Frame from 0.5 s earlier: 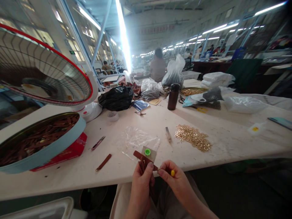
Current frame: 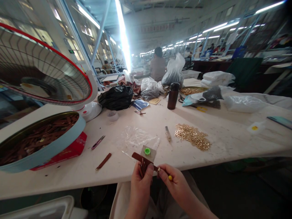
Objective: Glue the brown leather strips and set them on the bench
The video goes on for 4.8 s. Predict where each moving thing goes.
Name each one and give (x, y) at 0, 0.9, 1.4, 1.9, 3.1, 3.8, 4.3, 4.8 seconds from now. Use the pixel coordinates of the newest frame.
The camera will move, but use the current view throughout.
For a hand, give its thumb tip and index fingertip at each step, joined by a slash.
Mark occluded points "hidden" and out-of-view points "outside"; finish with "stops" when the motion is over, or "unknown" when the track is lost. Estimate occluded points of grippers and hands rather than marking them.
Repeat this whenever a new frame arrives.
brown leather strip: (145, 161) (147, 162) (153, 170) (153, 170) (151, 163) (158, 169) (163, 168) (164, 162)
bundle of brown leather strips: (142, 170) (146, 173) (148, 179) (149, 180) (149, 177) (155, 185) (153, 182) (152, 181)
left hand: (152, 164)/(150, 167) (154, 167)/(154, 170) (153, 175)/(155, 172) (153, 175)/(155, 177) (158, 173)/(155, 183) (160, 184)/(160, 189) (159, 181)/(154, 188) (160, 179)/(153, 186)
right hand: (159, 170)/(158, 177) (159, 172)/(159, 180) (157, 173)/(158, 183) (157, 173)/(161, 184) (159, 177)/(160, 183) (160, 177)/(161, 178) (160, 175)/(161, 178) (161, 169)/(157, 169)

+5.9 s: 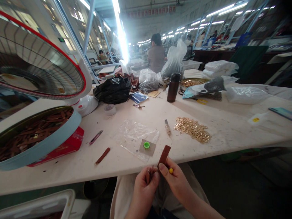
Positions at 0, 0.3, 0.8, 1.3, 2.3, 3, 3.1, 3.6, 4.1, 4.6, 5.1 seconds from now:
yellow-handled awl: (171, 171) (170, 171) (169, 169) (172, 165) (174, 146) (156, 138) (155, 139) (155, 139) (156, 140) (170, 149) (177, 150)
brown leather strip: (163, 157) (163, 158) (163, 159) (163, 158) (144, 146) (135, 146) (135, 146) (136, 149) (135, 150) (147, 151) (153, 153)
bundle of brown leather strips: (150, 176) (150, 173) (151, 174) (151, 171) (138, 164) (129, 163) (129, 163) (130, 167) (128, 170) (138, 172) (142, 172)
left hand: (159, 172)/(159, 174) (159, 171)/(158, 173) (160, 170)/(156, 177) (161, 168)/(160, 171) (145, 153)/(143, 157) (134, 152)/(133, 157) (134, 152)/(133, 157) (135, 154)/(134, 160) (133, 156)/(133, 163) (145, 160)/(144, 164) (150, 162)/(147, 166)
right hand: (160, 164)/(154, 162) (159, 163)/(154, 162) (158, 163)/(154, 160) (161, 161)/(157, 161) (174, 136)/(169, 145) (152, 132)/(151, 139) (152, 132)/(151, 140) (151, 133)/(150, 141) (152, 133)/(152, 141) (171, 137)/(166, 149) (183, 135)/(176, 145)

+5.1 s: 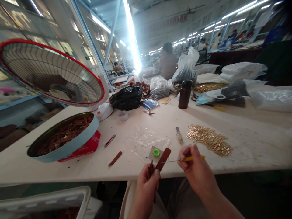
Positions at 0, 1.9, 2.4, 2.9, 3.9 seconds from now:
yellow-handled awl: (188, 159) (166, 176) (164, 171) (155, 170) (185, 172)
brown leather strip: (162, 160) (159, 167) (152, 162) (149, 164) (116, 156)
bundle of brown leather strips: (151, 177) (145, 177) (140, 181) (127, 172) (110, 160)
left hand: (160, 168)/(156, 172) (151, 180)/(146, 184) (146, 175)/(144, 176) unknown
right hand: (194, 144)/(186, 154) (151, 178)/(150, 181) (149, 169)/(150, 176) (144, 173)/(145, 175) (180, 175)/(175, 169)

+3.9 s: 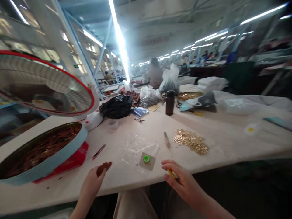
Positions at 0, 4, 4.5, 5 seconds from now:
yellow-handled awl: (171, 173) (172, 148) stops
bundle of brown leather strips: (100, 171) (167, 160) stops
right hand: (165, 175)/(162, 171) (175, 149)/(174, 144) (175, 146)/(173, 142) outside

